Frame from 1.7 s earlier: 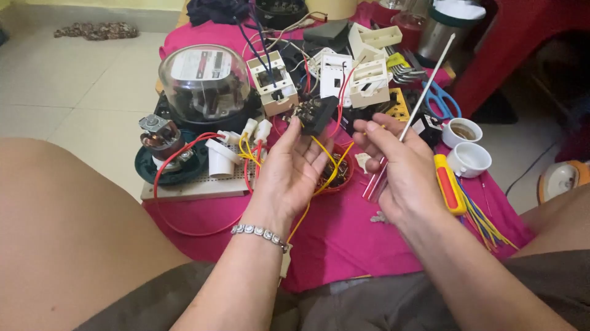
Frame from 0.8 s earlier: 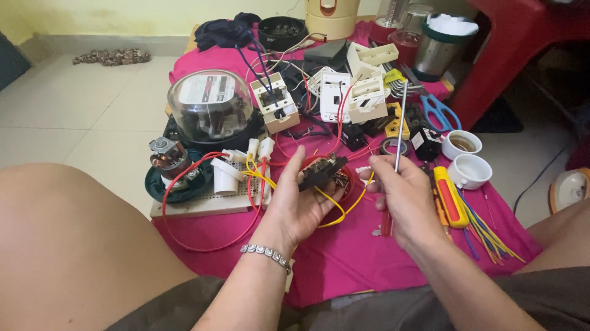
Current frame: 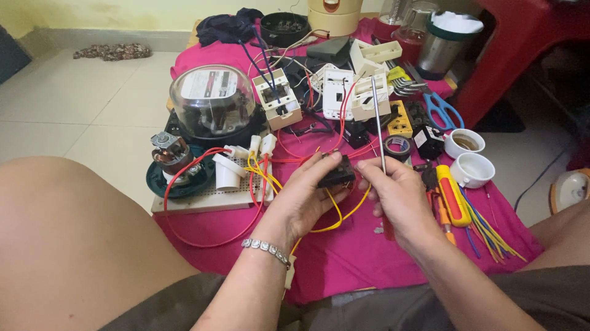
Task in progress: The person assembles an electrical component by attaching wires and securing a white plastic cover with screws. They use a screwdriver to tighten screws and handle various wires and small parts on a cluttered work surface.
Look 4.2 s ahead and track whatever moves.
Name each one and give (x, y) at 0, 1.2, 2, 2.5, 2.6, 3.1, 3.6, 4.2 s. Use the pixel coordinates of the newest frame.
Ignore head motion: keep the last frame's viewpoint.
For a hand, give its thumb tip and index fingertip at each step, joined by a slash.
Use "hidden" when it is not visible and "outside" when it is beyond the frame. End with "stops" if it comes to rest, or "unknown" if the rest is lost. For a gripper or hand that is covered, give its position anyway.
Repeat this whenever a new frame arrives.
black electrical switch base: (337, 173) (344, 173) (345, 185) (346, 191) (346, 194) (340, 200) stops
long red-handled screwdriver: (383, 161) (377, 158) (370, 159) (366, 163) (365, 162) (360, 166) stops
yellow cord with white plug: (327, 228) (328, 234) (333, 230) (331, 237) (329, 240) (325, 247) stops
left hand: (341, 149)/(318, 152) (312, 145)/(335, 172) (354, 171)/(350, 164) (348, 168)/(351, 171) (348, 168)/(351, 172) (350, 173)/(353, 172) (353, 176)/(353, 173) (346, 178)/(348, 181)
right hand: (362, 167)/(358, 172) (357, 174)/(357, 172) (356, 178)/(359, 175) (350, 182)/(352, 180) (351, 184)/(353, 181) (353, 185)/(354, 190) (354, 186)/(353, 189) (354, 190)/(355, 195)

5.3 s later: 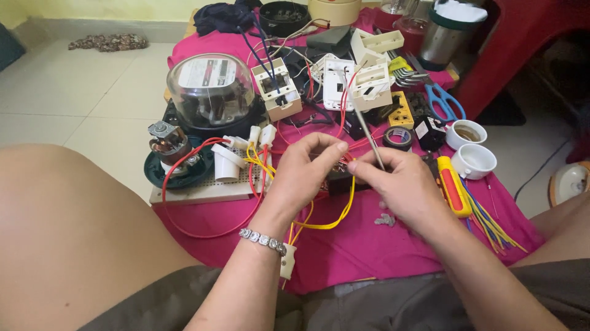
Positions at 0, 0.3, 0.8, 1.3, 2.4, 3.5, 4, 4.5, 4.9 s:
black electrical switch base: (343, 180) (359, 170) (355, 171) (340, 163) (346, 161) (353, 164) (367, 144) (349, 147) (351, 145)
long red-handled screwdriver: (376, 153) (401, 140) (395, 140) (394, 139) (377, 148) (391, 151) (416, 144) (385, 145) (386, 152)
yellow cord with white plug: (324, 226) (328, 215) (329, 217) (329, 217) (330, 220) (347, 187) (294, 216) stops
left hand: (342, 152)/(344, 147) (357, 188)/(356, 156) (357, 178)/(361, 156) (333, 159)/(336, 146) (342, 167)/(332, 148) (340, 170)/(363, 156) (366, 153)/(352, 157) (335, 146)/(344, 157) (340, 149)/(345, 155)
right hand: (355, 169)/(354, 172) (373, 151)/(373, 154) (369, 152)/(369, 156) (366, 145)/(363, 147) (355, 169)/(358, 175) (363, 151)/(366, 154) (389, 138)/(392, 141) (356, 149)/(359, 150) (357, 150)/(360, 151)

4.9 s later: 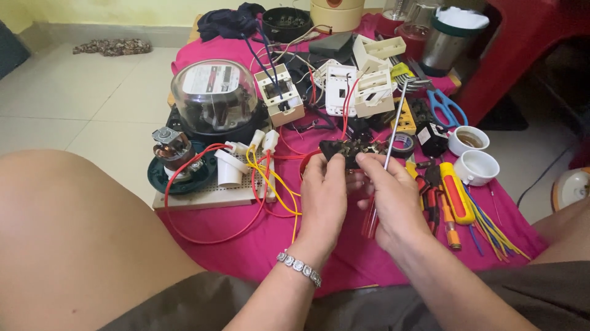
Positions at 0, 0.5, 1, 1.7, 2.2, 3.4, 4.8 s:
black electrical switch base: (352, 152) (334, 148) (342, 151) (344, 155) (343, 153) (347, 156) (357, 165)
long red-handled screwdriver: (387, 158) (393, 156) (391, 151) (385, 150) (379, 150) (384, 146) (393, 146)
left hand: (341, 156)/(346, 161) (326, 151)/(327, 154) (339, 155)/(335, 154) (336, 158)/(337, 159) (337, 158)/(337, 157) (337, 156)/(337, 157) (343, 165)/(347, 165)
right hand: (358, 156)/(362, 157) (361, 156)/(366, 156) (356, 164)/(363, 155) (360, 167)/(361, 163) (356, 169)/(359, 164) (367, 160)/(364, 158) (368, 156)/(371, 154)

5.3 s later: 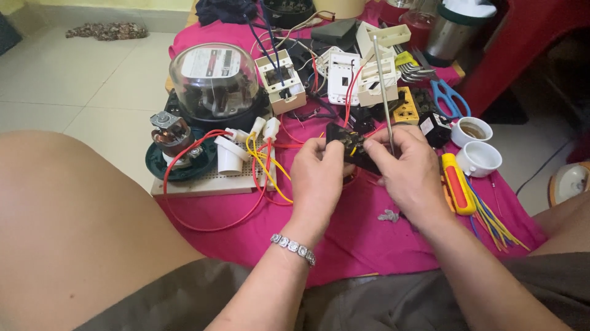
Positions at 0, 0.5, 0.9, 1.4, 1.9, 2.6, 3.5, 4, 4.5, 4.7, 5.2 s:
black electrical switch base: (353, 147) (344, 141) (351, 133) (358, 142) (367, 135) (363, 138) (352, 137) (349, 140) (351, 138) (349, 137) (317, 121)
long red-handled screwdriver: (389, 131) (372, 130) (391, 122) (415, 133) (417, 137) (406, 137) (396, 131) (389, 133) (395, 133) (396, 134) (398, 145)
yellow cord with white plug: (353, 151) (349, 145) (296, 211) (329, 183) (346, 166) (347, 167) (341, 164) (338, 166) (341, 164) (336, 172) (310, 215)
left hand: (336, 149)/(341, 147) (331, 146)/(334, 144) (344, 145)/(345, 144) (325, 132)/(332, 137) (332, 142)/(329, 132) (341, 142)/(339, 140) (329, 143)/(335, 144) (323, 145)/(330, 147) (330, 136)/(324, 151) (332, 134)/(335, 150) (308, 132)/(304, 126)
right hand: (372, 147)/(374, 141) (361, 147)/(363, 144) (364, 145)/(365, 144) (390, 124)/(389, 127) (391, 128)/(393, 121) (370, 134)/(378, 123) (356, 145)/(372, 126) (356, 147)/(368, 129) (361, 145)/(372, 127) (367, 138)/(372, 125) (376, 166)/(384, 135)

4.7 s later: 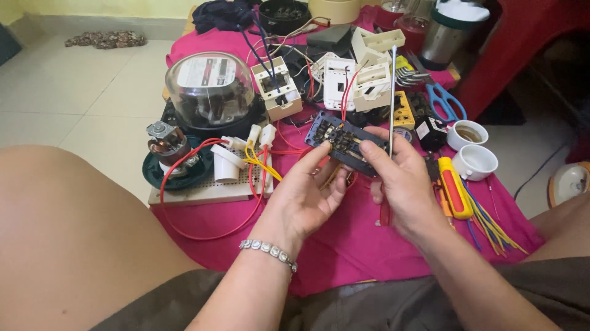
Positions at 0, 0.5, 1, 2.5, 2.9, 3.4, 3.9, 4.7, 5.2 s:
black electrical switch base: (345, 143) (313, 128) (298, 126) (306, 125) (311, 123) (309, 122) (307, 120) (310, 117) (312, 120)
long red-handled screwdriver: (391, 140) (393, 150) (363, 183) (368, 189) (383, 195) (378, 197) (374, 196) (374, 199) (374, 203)
yellow cord with white plug: (332, 178) (307, 221) stops
left hand: (328, 141)/(331, 157) (304, 138)/(300, 133) (290, 139)/(290, 135) (299, 138)/(302, 127) (302, 138)/(307, 132) (302, 138)/(304, 125) stops
right hand: (362, 145)/(367, 131) (372, 171)/(379, 141) (382, 219)/(370, 187) (383, 217)/(375, 192) (405, 189)/(382, 201) (404, 198)/(377, 195) (400, 202)/(377, 207) (398, 202)/(373, 208) (391, 213)/(367, 202)

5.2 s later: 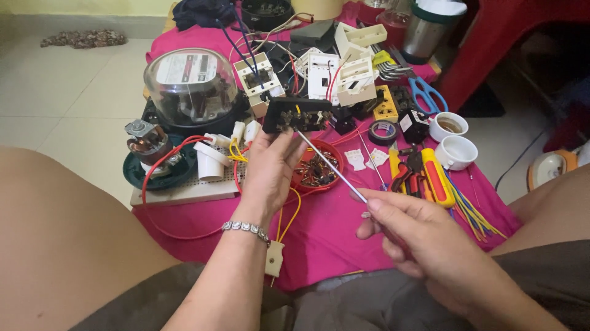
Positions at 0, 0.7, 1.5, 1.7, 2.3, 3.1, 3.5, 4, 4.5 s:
black electrical switch base: (297, 116) (300, 115) (297, 113) (298, 116) (291, 114) (293, 128) (292, 143) (308, 150) (307, 139)
long red-handled screwdriver: (360, 196) (361, 194) (361, 191) (362, 194) (388, 147) (351, 169) (348, 181) stops
left hand: (289, 133)/(290, 120) (292, 132)/(290, 120) (289, 129)/(288, 122) (290, 132)/(289, 123) (282, 125)/(287, 120) (279, 115)/(282, 119) (281, 122)/(285, 127) (298, 123)/(303, 130) (297, 121)/(294, 121)
right hand: (376, 205)/(353, 195) (381, 199)/(353, 203) (380, 195)/(352, 198) (378, 195)/(345, 194) (407, 158)/(383, 160) (353, 191)/(358, 179) (376, 159)/(376, 157) (387, 151)/(385, 148) (379, 120)/(383, 120)

